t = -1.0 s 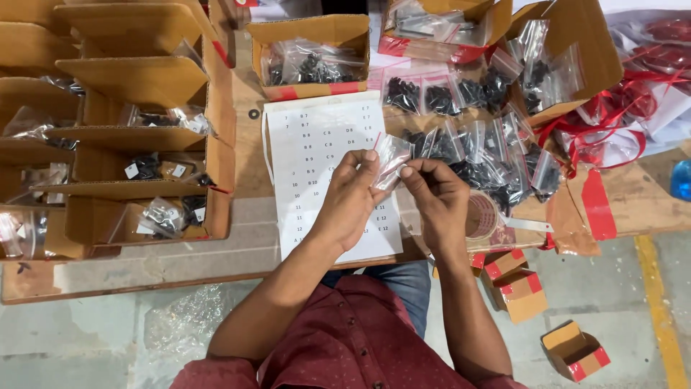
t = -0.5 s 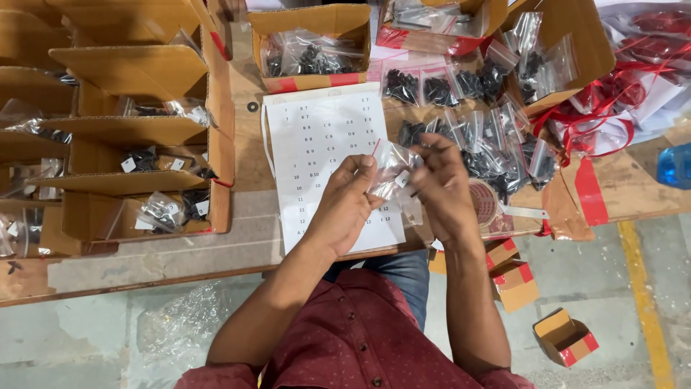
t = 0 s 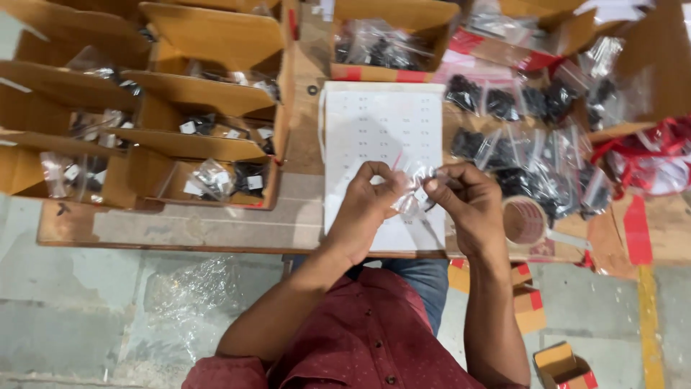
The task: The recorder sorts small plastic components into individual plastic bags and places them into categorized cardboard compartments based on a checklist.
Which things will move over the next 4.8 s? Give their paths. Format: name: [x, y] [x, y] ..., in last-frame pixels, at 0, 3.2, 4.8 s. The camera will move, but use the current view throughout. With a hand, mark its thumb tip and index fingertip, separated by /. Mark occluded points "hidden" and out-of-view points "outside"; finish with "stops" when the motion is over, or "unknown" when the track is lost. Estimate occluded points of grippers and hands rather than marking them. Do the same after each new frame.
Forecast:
clear zip bag with hex key: [413, 189] hidden [291, 73]
left hand: [398, 175]/[397, 174] [326, 216]/[331, 200] unknown
right hand: [431, 185]/[435, 176] [482, 151]/[468, 126] unknown

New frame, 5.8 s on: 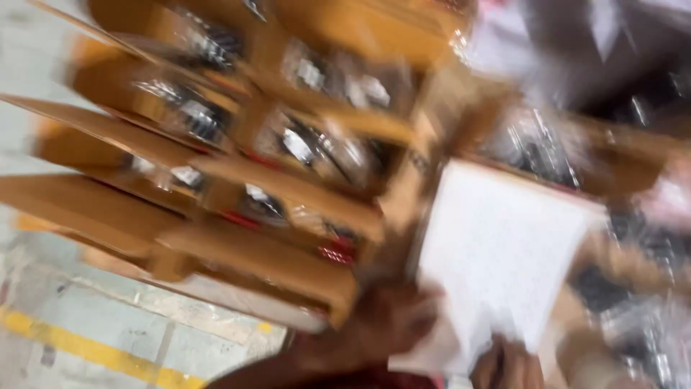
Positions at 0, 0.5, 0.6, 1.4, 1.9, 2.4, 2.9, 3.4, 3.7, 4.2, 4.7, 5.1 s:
white sheet of printed labels: [499, 265] [489, 309] [492, 309] [480, 297] [484, 298] [488, 309] [480, 306] [476, 295] stops
small white label sticker: hidden hidden hidden hidden hidden hidden hidden [508, 305] [511, 302] [509, 312] [508, 314] [587, 323]
left hand: [434, 320]/[435, 305] [466, 342]/[466, 272] [469, 348]/[453, 261] [450, 336]/[425, 263] [449, 314]/[439, 275] [453, 319]/[463, 297] [446, 314]/[449, 288] outside outside outside outside outside

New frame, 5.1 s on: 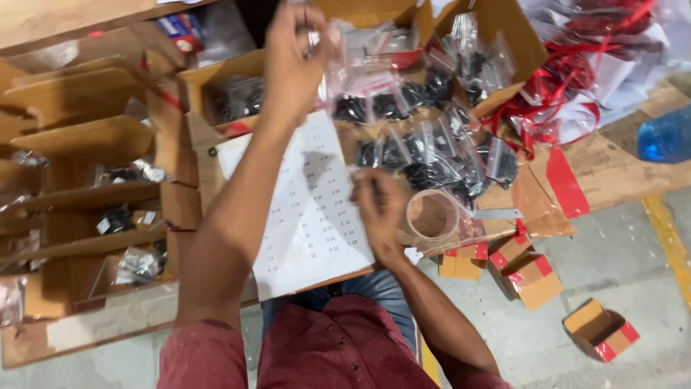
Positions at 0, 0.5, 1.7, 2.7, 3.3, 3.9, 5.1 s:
white sheet of printed labels: [304, 205] [304, 205] [304, 205] [304, 205] [304, 205] [321, 204] [326, 199]
clear zip bag with hex key: [335, 59] [325, 160] [148, 270] hidden hidden hidden hidden
small white label sticker: [352, 171] hidden [153, 257] hidden hidden hidden hidden
left hand: [336, 36]/[323, 21] [310, 144]/[288, 136] [177, 366]/[133, 379] [246, 337]/[239, 330] [271, 285]/[249, 261] [284, 231]/[275, 214] [304, 233]/[293, 192]
right hand: [363, 177]/[356, 174] [327, 178]/[329, 167] [147, 276]/[127, 278] unknown

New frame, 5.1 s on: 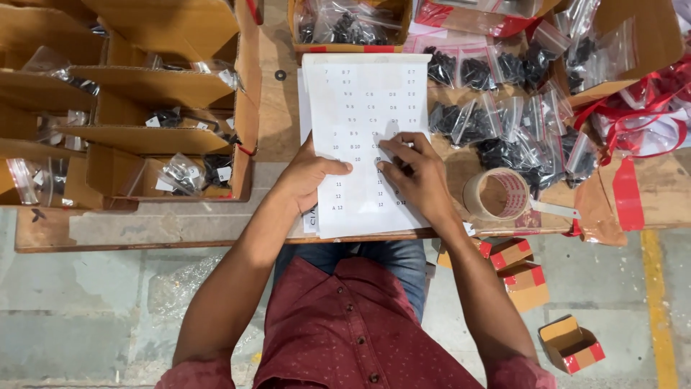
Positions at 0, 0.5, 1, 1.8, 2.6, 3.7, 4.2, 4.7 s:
small white label sticker: hidden hidden hidden hidden hidden [395, 135] [415, 150] [405, 151]
left hand: [350, 169]/[344, 129] [354, 174]/[357, 142] [349, 163]/[361, 146] [349, 160]/[360, 149] [350, 156]/[359, 144] [350, 172]/[336, 142] [435, 83]/[457, 73] [436, 55]/[465, 52]
right hand: [383, 168]/[384, 144] [378, 163]/[374, 142] [379, 166]/[375, 152] [381, 166]/[381, 156] [376, 168]/[373, 155] [405, 137]/[399, 137] [417, 150]/[412, 151] [407, 151]/[402, 151]

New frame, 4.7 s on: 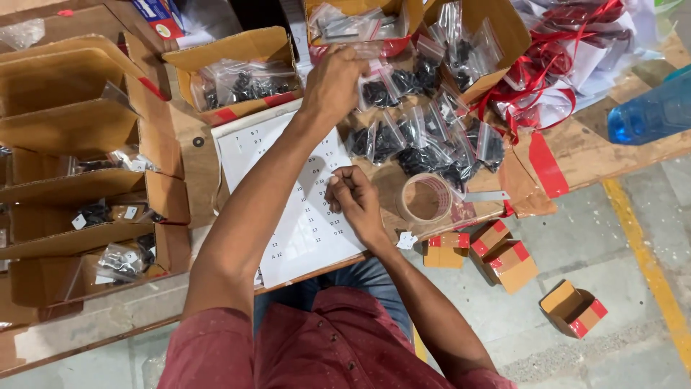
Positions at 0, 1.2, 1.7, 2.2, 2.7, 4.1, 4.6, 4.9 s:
clear zip bag with hex key: hidden [382, 9] [350, 68] [312, 128] [301, 168] outside outside outside
small white label sticker: [334, 179] [326, 175] hidden hidden hidden outside hidden hidden
left hand: [338, 84]/[363, 73] outside [334, 51]/[322, 51] [302, 127]/[287, 128] [284, 161]/[267, 157] outside outside outside
right hand: [335, 179]/[332, 180] [334, 177]/[331, 180] [369, 163]/[369, 159] [329, 158]/[328, 144] [309, 178]/[311, 164] unknown

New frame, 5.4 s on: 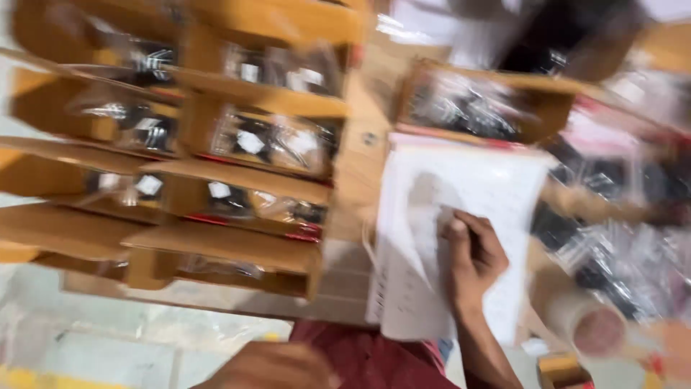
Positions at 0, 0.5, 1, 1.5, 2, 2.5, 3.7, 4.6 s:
white sheet of printed labels: [464, 243] [431, 211] [437, 206] [440, 219] [447, 234] [451, 242] [451, 266] [457, 305]
small white label sticker: hidden hidden hidden hidden hidden hidden [502, 273] [488, 284]
left hand: outside/[324, 384] [430, 201]/[410, 161] [445, 225]/[432, 191] [446, 286]/[453, 246] [440, 297]/[447, 255] [431, 299]/[434, 236] [432, 301]/[427, 234] outside
right hand: [458, 227]/[458, 218] [517, 309]/[517, 297] [510, 315]/[512, 303] [495, 301]/[509, 277] [485, 287]/[483, 269] [476, 303]/[478, 282] [502, 279]/[500, 273] [490, 290]/[489, 280]

